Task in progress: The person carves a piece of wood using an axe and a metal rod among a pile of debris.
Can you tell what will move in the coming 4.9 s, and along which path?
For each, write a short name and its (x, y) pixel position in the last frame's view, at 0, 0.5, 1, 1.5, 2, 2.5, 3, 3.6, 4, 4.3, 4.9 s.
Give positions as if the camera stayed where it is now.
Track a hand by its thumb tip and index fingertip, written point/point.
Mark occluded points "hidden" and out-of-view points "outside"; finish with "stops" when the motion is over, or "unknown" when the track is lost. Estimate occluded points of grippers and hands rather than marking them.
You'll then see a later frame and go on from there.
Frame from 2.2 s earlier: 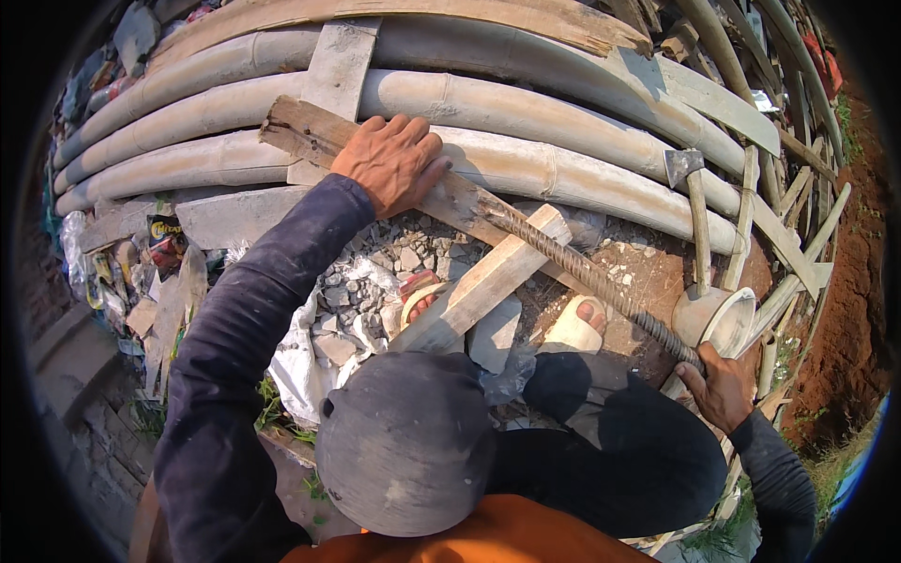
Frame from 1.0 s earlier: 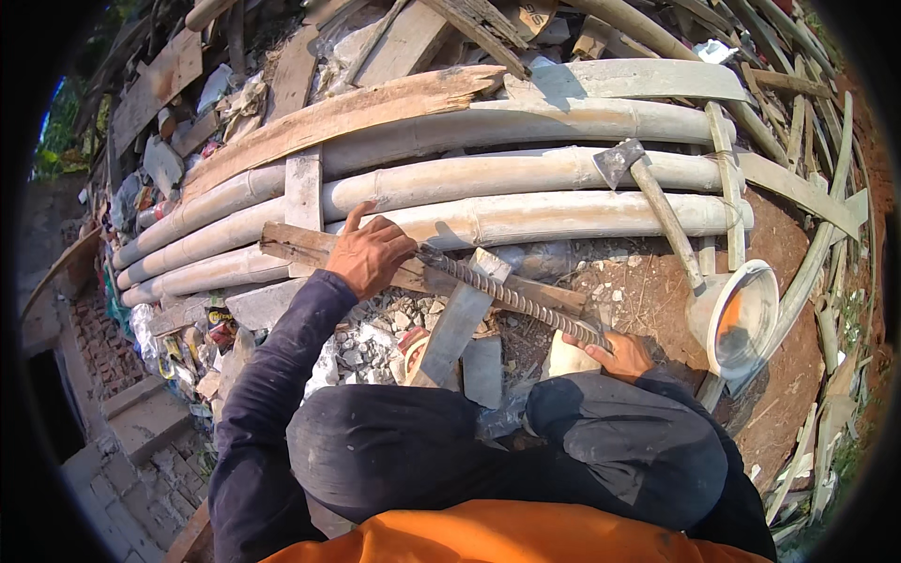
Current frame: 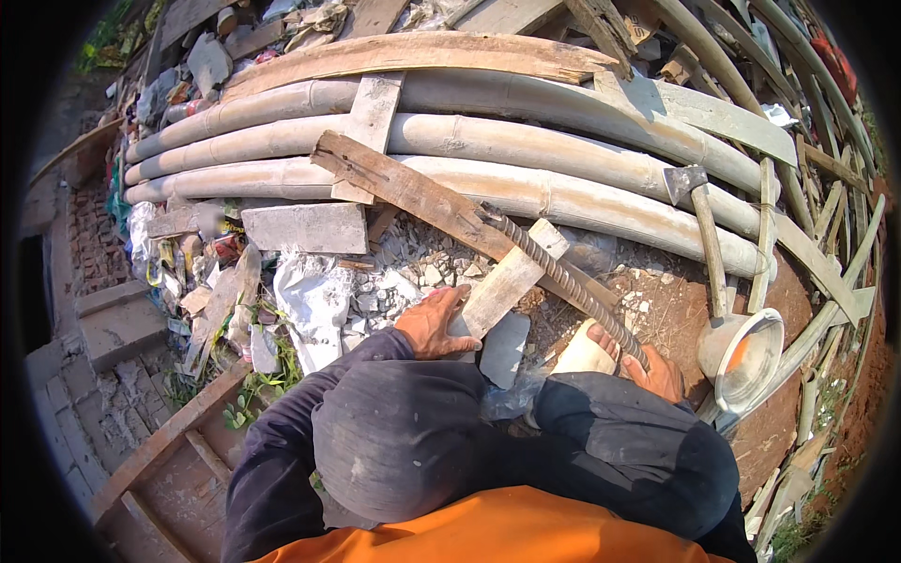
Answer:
ribbed metal pry bar: (580, 293) (616, 296) (608, 296) (594, 299) (597, 294) (582, 294) (545, 294) (525, 282) (583, 249) (576, 285) (597, 278)
long brown wooden plank: (465, 221) (465, 221) (465, 221) (465, 221) (480, 204) (471, 209) (451, 225) stops
short pale wooden block: (504, 284) (488, 288) (491, 282) (477, 282) (470, 274) (470, 274) (470, 274) (470, 274) (470, 274) (470, 274) (460, 279)
left hand: (473, 336)/(461, 289) (466, 340)/(457, 289) (467, 333)/(457, 284) (455, 325)/(443, 288) (436, 194)/(437, 166) (442, 168)/(437, 153) (416, 201)/(439, 180) (447, 146)/(446, 143) (531, 72)/(539, 68) (756, 63)/(773, 75) (505, 287)/(497, 247)
right hand: (626, 359)/(637, 351) (678, 363)/(696, 347) (678, 384)/(699, 366) (666, 378)/(695, 370) (655, 373)/(683, 374) (636, 373)/(663, 365) (594, 352)/(603, 354) (569, 346)/(570, 359) (605, 324)/(591, 347) (598, 365)/(597, 344) (642, 371)/(639, 391)

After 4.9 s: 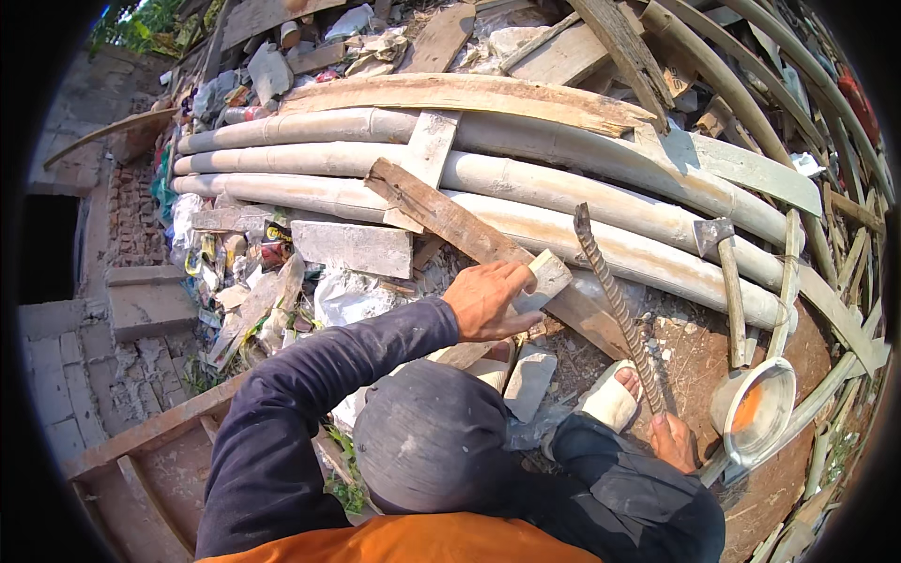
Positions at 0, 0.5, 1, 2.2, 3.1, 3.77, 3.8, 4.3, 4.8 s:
ribbed metal pry bar: (626, 324) (584, 287) (544, 238) (555, 241) (519, 262) (540, 298) (536, 295) (564, 270) (538, 270)
short pale wooden block: (500, 312) (459, 294) (422, 252) (415, 248) (418, 288) (418, 288) (418, 288) (431, 266) (426, 268)
left hand: (541, 323)/(538, 286) (451, 331)/(445, 266) (414, 294)/(407, 230) (409, 298)/(398, 237) (363, 166)/(365, 160) (692, 297)/(730, 279) (647, 266)/(677, 251) (436, 302)/(420, 237) (431, 300)/(425, 237)
right hand: (660, 415)/(656, 435) (675, 374)/(693, 362) (638, 334)/(668, 320) (641, 316)/(678, 310) (573, 314)/(585, 317) (562, 330)/(570, 331) (562, 329)/(570, 331) (633, 340)/(648, 336) (619, 371)/(642, 341)

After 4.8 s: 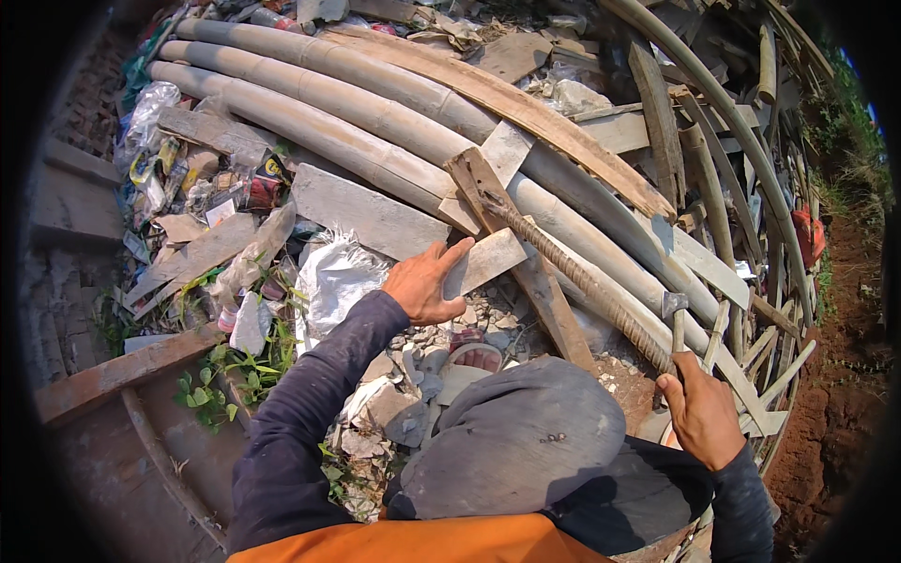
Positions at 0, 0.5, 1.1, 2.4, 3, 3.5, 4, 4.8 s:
ribbed metal pry bar: (605, 303) (594, 293) (567, 297) (543, 284) (533, 290) (557, 268) (536, 288) (600, 253)
short pale wooden block: (467, 269) (471, 267) (467, 265) (462, 254) (434, 261) (449, 261) (463, 261) (448, 233)
left hand: (458, 302)/(469, 238) (455, 303)/(464, 240) (452, 306)/(459, 244) (444, 290)/(448, 230) (464, 124)/(470, 113) (690, 419)/(715, 398) (450, 310)/(440, 239) (436, 268)/(433, 210)
right hand: (665, 382)/(676, 364) (652, 366)/(672, 362) (603, 355)/(619, 357) (575, 348)/(577, 346) (562, 340)/(553, 329) (591, 358)/(581, 328) (575, 344)/(572, 343) (680, 335)/(681, 311)

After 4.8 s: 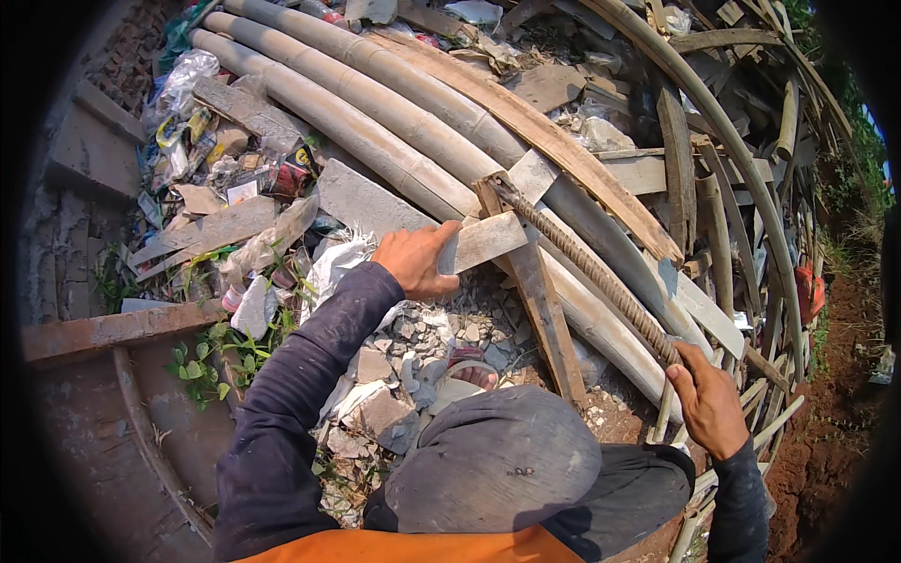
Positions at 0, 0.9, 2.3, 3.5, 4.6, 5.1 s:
ribbed metal pry bar: (608, 286) (525, 298) (530, 426) (585, 441) (573, 369) (592, 345)
long brown wooden plank: (535, 289) (535, 289) (540, 329) (533, 266) (557, 327) (570, 317)
short pale wooden block: (465, 249) (473, 238) (473, 238) (473, 238) (450, 299) (505, 279)
left hand: (448, 281)/(452, 225) (444, 241)/(461, 193) (525, 359)/(555, 337) (549, 205)/(533, 190) (443, 354)/(440, 300) (524, 311)/(518, 274)
right hand: (675, 370)/(678, 348) (566, 361)/(568, 367) (546, 462)/(535, 466) (595, 495)/(583, 510) (554, 445)/(576, 430) (587, 421)/(605, 404)

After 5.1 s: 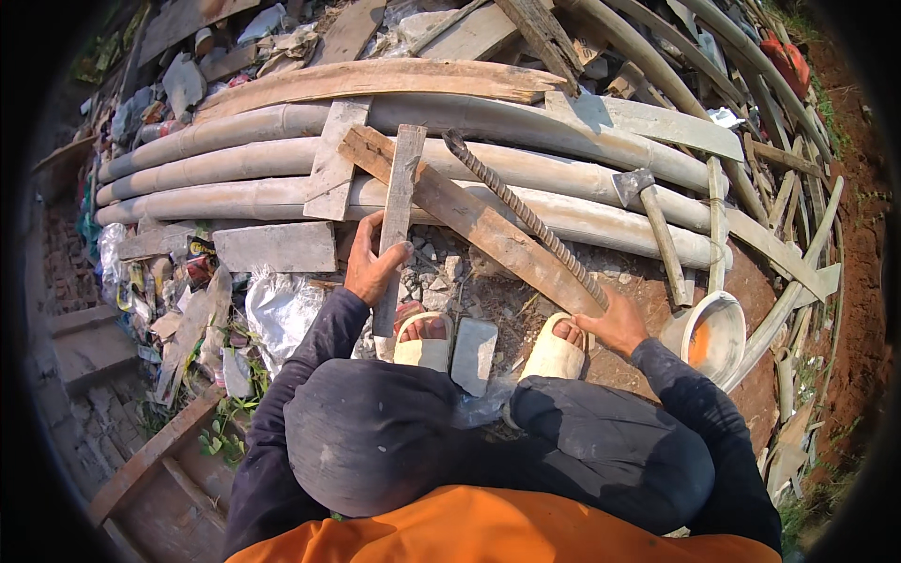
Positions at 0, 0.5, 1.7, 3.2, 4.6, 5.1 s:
ribbed metal pry bar: (542, 232) (540, 256) (530, 199) (563, 225) (521, 263) (501, 222)
long brown wooden plank: (476, 222) (461, 210) stops
short pale wooden block: (396, 225) (420, 188) (366, 184) (385, 163) (568, 160) (386, 178)
left hand: (407, 250)/(392, 216) (406, 239)/(392, 189) (393, 207)/(393, 157) (381, 197)/(391, 146) (680, 251)/(706, 236) (378, 213)/(379, 153)
right hand: (578, 320)/(597, 289) (563, 319)/(569, 328) (625, 328)/(644, 265) (627, 319)/(630, 288) (538, 288)/(537, 285) (555, 294)/(563, 295)

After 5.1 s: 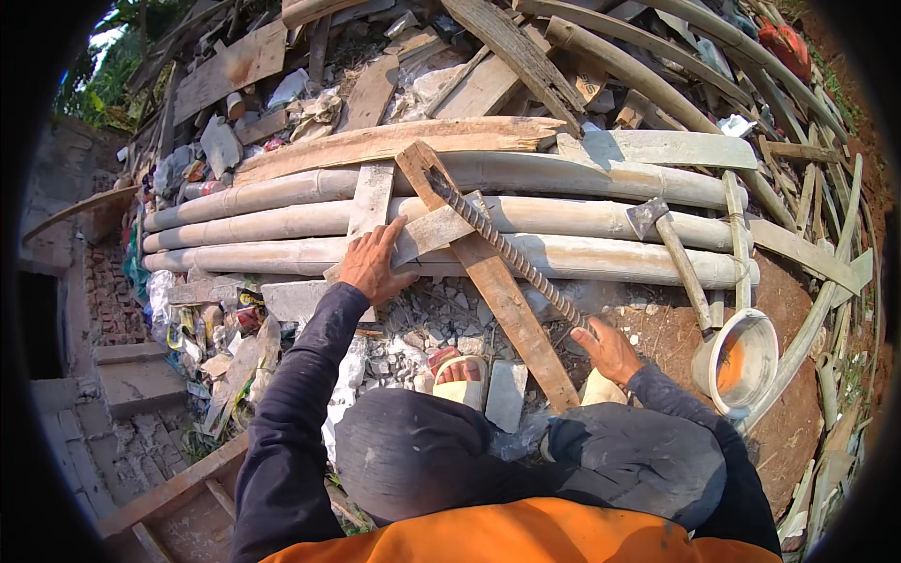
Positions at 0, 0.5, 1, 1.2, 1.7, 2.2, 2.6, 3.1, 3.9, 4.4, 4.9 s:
ribbed metal pry bar: (524, 267) (513, 250) (502, 231) (518, 235) (507, 247) (515, 252) (471, 220) (543, 289) (559, 244) (540, 271) (560, 237)
long brown wooden plank: (490, 274) (490, 274) (490, 274) (490, 274) (490, 274) (490, 274) (490, 274) (490, 274) (490, 274) (478, 264) (521, 230)
short pale wooden block: (411, 239) (391, 235) (389, 228) (396, 228) (404, 225) (404, 225) (404, 225) (404, 225) (363, 271) (387, 328) (379, 352)
left hand: (409, 268)/(405, 214) (404, 257)/(409, 204) (409, 248)/(400, 204) (410, 252)/(400, 208) (389, 232)/(388, 179) (398, 170)/(399, 164) (649, 256)/(656, 244) (550, 266)/(568, 241) (381, 306)/(349, 280) (406, 363)/(372, 343) (395, 358)/(375, 341)
right hand: (579, 332)/(590, 330) (634, 327)/(640, 304) (617, 315)/(639, 309) (619, 324)/(638, 332) (570, 317)/(585, 324) (563, 307)/(578, 324) (555, 314)/(563, 309) (550, 316)/(559, 313) (591, 314)/(614, 320) (521, 360)/(544, 331) (570, 312)/(557, 285)

